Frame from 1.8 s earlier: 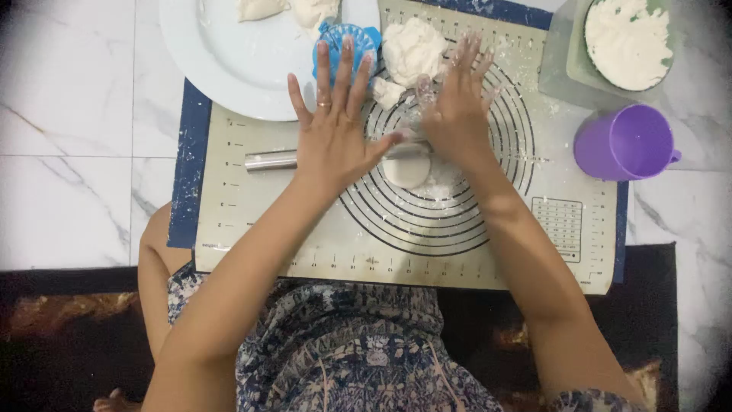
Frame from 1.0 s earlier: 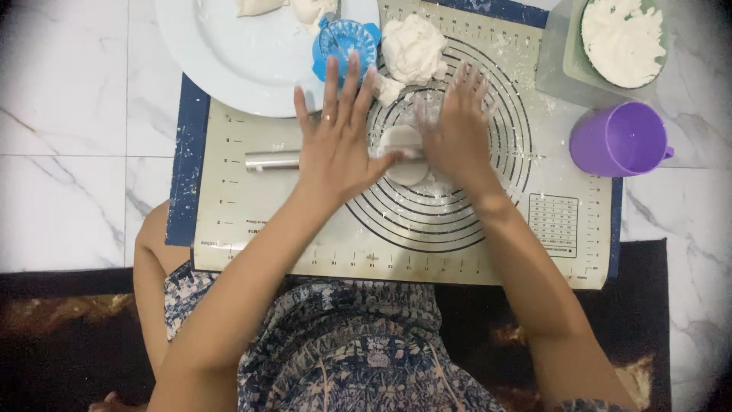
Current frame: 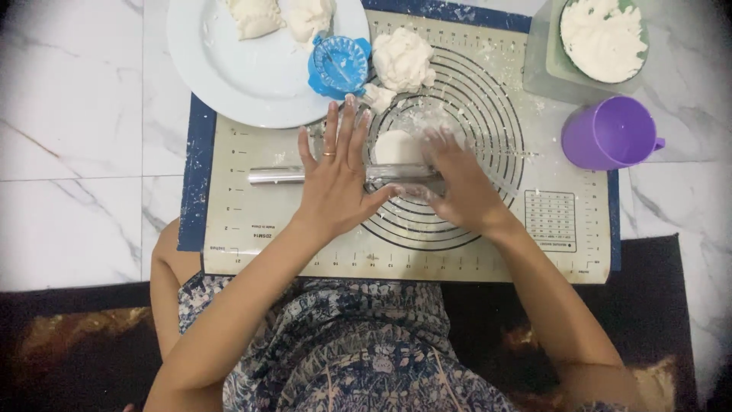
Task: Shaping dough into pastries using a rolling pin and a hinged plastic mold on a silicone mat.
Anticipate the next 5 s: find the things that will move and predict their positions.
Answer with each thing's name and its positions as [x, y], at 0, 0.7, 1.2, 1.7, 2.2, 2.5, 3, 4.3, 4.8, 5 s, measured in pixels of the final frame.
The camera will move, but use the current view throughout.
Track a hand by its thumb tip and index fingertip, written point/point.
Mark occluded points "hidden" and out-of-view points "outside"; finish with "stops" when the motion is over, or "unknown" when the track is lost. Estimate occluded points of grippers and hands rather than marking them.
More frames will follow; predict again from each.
steel rolling pin: [347, 174] [497, 83] [494, 97] stops
blue hinged plastic mold: [339, 65] [339, 65] [339, 65] [339, 65] [339, 65] [339, 65] [339, 65] [385, 117] [390, 116] [391, 118]
flattened dough round: [398, 152] [398, 152] [404, 161] [401, 159] [401, 161] [400, 162] [392, 140] [450, 71] [405, 122] [403, 124]
clear plastic knife: hidden [485, 169] [485, 169] [485, 169] [450, 144] [434, 143] [438, 137] hidden hidden hidden
left hand: [401, 184]/[363, 113] [413, 155]/[392, 123] [414, 180]/[402, 136] [413, 186]/[397, 131] [416, 186]/[395, 122] [410, 188]/[391, 126] [399, 147]/[385, 140] [351, 95]/[374, 89] [366, 101]/[390, 96] [375, 105]/[396, 103]
right hand: [410, 192]/[423, 136] [522, 177]/[537, 144] [517, 158]/[537, 146] [498, 176]/[494, 156] [462, 145]/[459, 141] [451, 149]/[447, 146] [458, 172]/[446, 136] [497, 76]/[464, 52] [436, 128]/[423, 94] [421, 133]/[411, 93]

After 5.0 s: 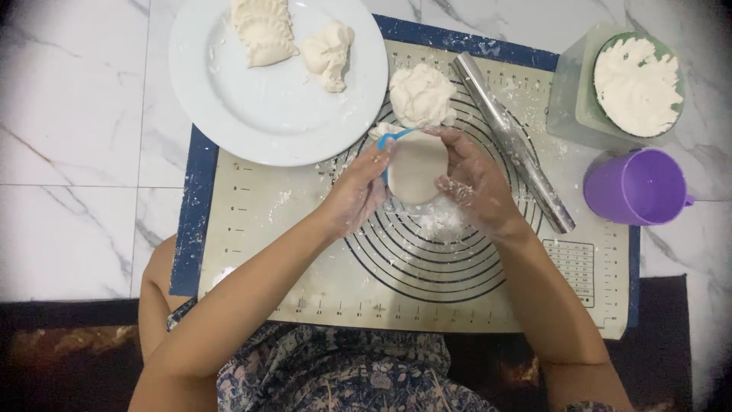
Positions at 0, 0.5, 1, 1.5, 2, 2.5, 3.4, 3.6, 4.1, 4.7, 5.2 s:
blue hinged plastic mold: [403, 154] [405, 161] [404, 158] [406, 162] [401, 149] [420, 157] [425, 177] [437, 191] [447, 208] [445, 195] [397, 166]
flattened dough round: [416, 167] [420, 162] [417, 161] [419, 166] [408, 146] [429, 160] [436, 179] [450, 193] [456, 200] [454, 189] hidden
left hand: [388, 142]/[409, 136] [402, 159]/[411, 139] [395, 152]/[408, 137] [396, 159]/[411, 140] [369, 136]/[394, 122] [395, 168]/[405, 130] [415, 191]/[418, 162] [435, 209]/[428, 181] [443, 228]/[433, 197] [439, 211]/[435, 186] [399, 165]/[410, 147]
right hand: [435, 176]/[426, 131] [434, 160]/[446, 124] [438, 153]/[459, 130] [411, 167]/[435, 135] [410, 169]/[425, 141] [428, 154]/[446, 133] [489, 168]/[433, 141] [507, 167]/[444, 158] [492, 143]/[454, 169] [484, 139]/[450, 162] [415, 164]/[416, 153]

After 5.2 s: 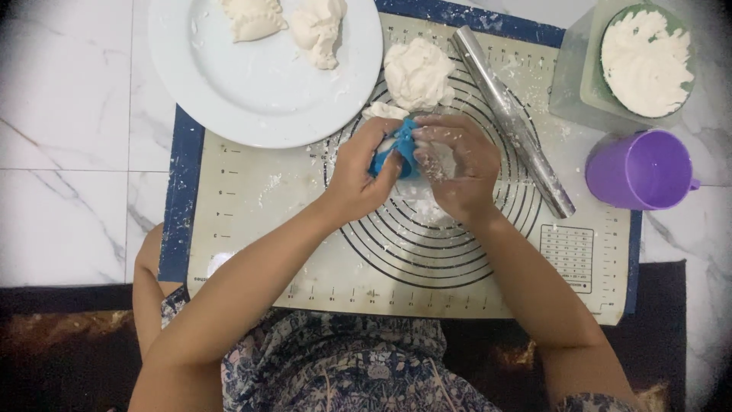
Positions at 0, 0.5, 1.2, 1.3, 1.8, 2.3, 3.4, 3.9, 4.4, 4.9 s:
blue hinged plastic mold: [396, 149] [370, 118] [382, 125] [382, 126] [381, 131] [402, 129] [403, 141] [405, 141] [394, 129] [401, 132]
left hand: [398, 148]/[410, 128] [356, 118]/[366, 92] [371, 119]/[379, 104] [370, 117]/[380, 105] [384, 127]/[395, 103] [410, 145]/[412, 109] [408, 149]/[416, 126] [406, 149]/[413, 128] [387, 126]/[397, 107] [405, 155]/[396, 119]
right hand: [415, 147]/[416, 135] [404, 154]/[418, 131] [394, 158]/[405, 146] [410, 151]/[412, 143] [397, 162]/[411, 142] [426, 139]/[426, 136] [439, 137]/[419, 150] [444, 136]/[432, 159] [390, 164]/[421, 117] [420, 165]/[441, 118]

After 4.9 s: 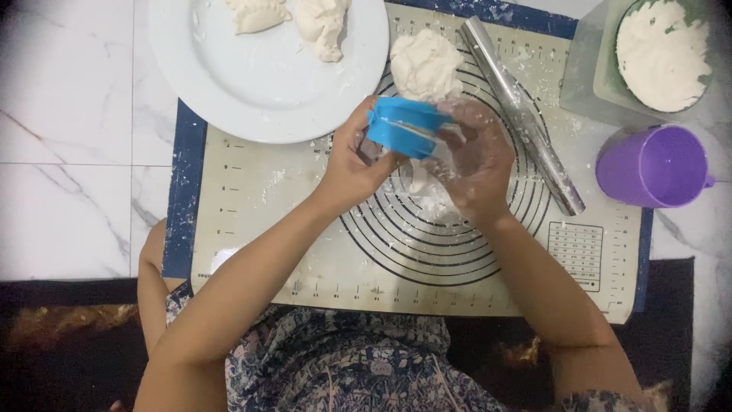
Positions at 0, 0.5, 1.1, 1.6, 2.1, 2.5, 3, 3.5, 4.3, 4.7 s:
blue hinged plastic mold: [405, 126] [390, 155] [452, 179] [452, 191] [356, 109] [339, 110] [339, 110] [376, 143] [385, 170] [377, 148]
flattened dough round: [408, 127] [391, 153] hidden hidden hidden hidden hidden hidden hidden hidden
clear plastic knife: hidden hidden hidden hidden hidden [419, 200] [410, 189] [441, 149] [435, 162] [434, 167]
curved strip of dough trimming: [417, 176] [417, 176] [417, 176] [417, 176] [417, 176] [417, 176] [417, 176] [413, 129] stops
left hand: [409, 149]/[400, 112] [401, 162]/[398, 159] [447, 198]/[438, 161] [457, 207]/[446, 173] [347, 109]/[353, 98] [316, 109]/[326, 105] [316, 109]/[326, 110] [365, 144]/[371, 148] [384, 171]/[391, 171] [381, 149]/[382, 153]
right hand: [424, 159]/[445, 112] [431, 171]/[434, 137] [508, 128]/[466, 152] [488, 140]/[453, 162] [416, 181]/[423, 174] [447, 197]/[442, 178] [439, 190]/[431, 177] [431, 146]/[442, 146] [421, 168]/[447, 176] [420, 175]/[437, 170]

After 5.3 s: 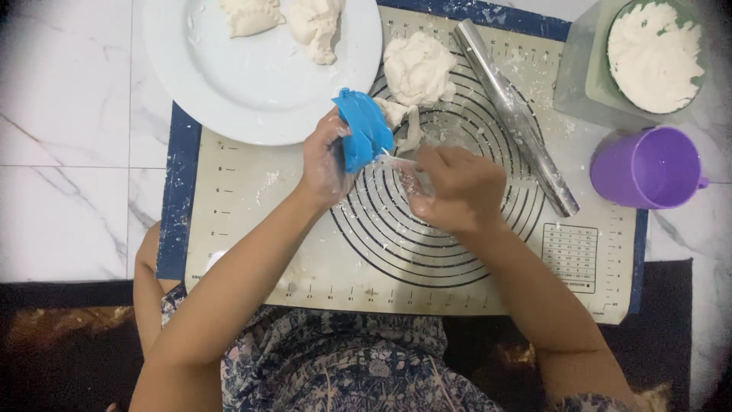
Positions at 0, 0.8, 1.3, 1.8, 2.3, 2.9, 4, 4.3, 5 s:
blue hinged plastic mold: [363, 128] [352, 126] [386, 152] [395, 144] [400, 124] [401, 130] [408, 143] [390, 126] [353, 105]
flattened dough round: hidden hidden [393, 157] [401, 148] [407, 128] hidden hidden [390, 129] [354, 107]
clear plastic knife: [414, 169] [407, 149] hidden hidden hidden hidden hidden hidden [413, 169]
left hand: [346, 129]/[351, 124] [354, 133]/[345, 123] [374, 172]/[397, 121] [365, 156]/[394, 133] [381, 122]/[401, 95] [396, 133]/[412, 105] [383, 143]/[397, 139] [343, 99]/[394, 85] [323, 89]/[358, 62]
right hand: [408, 175]/[422, 166] [388, 162]/[417, 137] [412, 186]/[412, 181] [436, 147]/[428, 156] [443, 116]/[439, 118] [402, 154]/[405, 135] [395, 175]/[402, 143] [427, 141]/[460, 111] [450, 178]/[439, 168]

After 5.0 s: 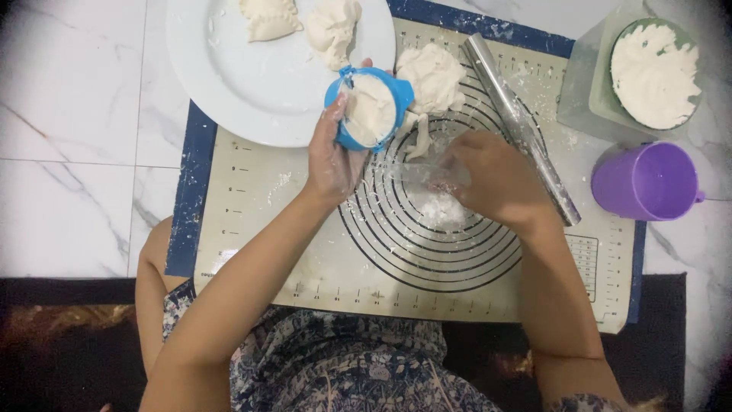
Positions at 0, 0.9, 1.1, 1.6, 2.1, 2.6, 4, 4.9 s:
blue hinged plastic mold: [368, 109] [402, 154] [405, 153] [407, 155] [405, 154] [409, 162] [392, 156] [407, 183]
flattened dough round: [369, 111] [401, 155] [403, 154] [406, 158] [405, 156] [409, 163] [395, 156] [406, 182]
clear plastic knife: [421, 174] [441, 130] [441, 129] [432, 134] [430, 131] [430, 137] hidden [432, 159]
left hand: [340, 92]/[374, 68] [378, 111]/[418, 108] [377, 109]/[412, 103] [381, 122]/[408, 114] [375, 120]/[410, 117] [388, 122]/[417, 126] [393, 152]/[374, 115] [386, 138]/[409, 154]
right hand: [457, 184]/[447, 173] [460, 141]/[450, 136] [463, 141]/[454, 144] [466, 145]/[443, 139] [447, 148]/[431, 132] [464, 147]/[427, 128] [428, 151]/[428, 135] [457, 163]/[423, 149]

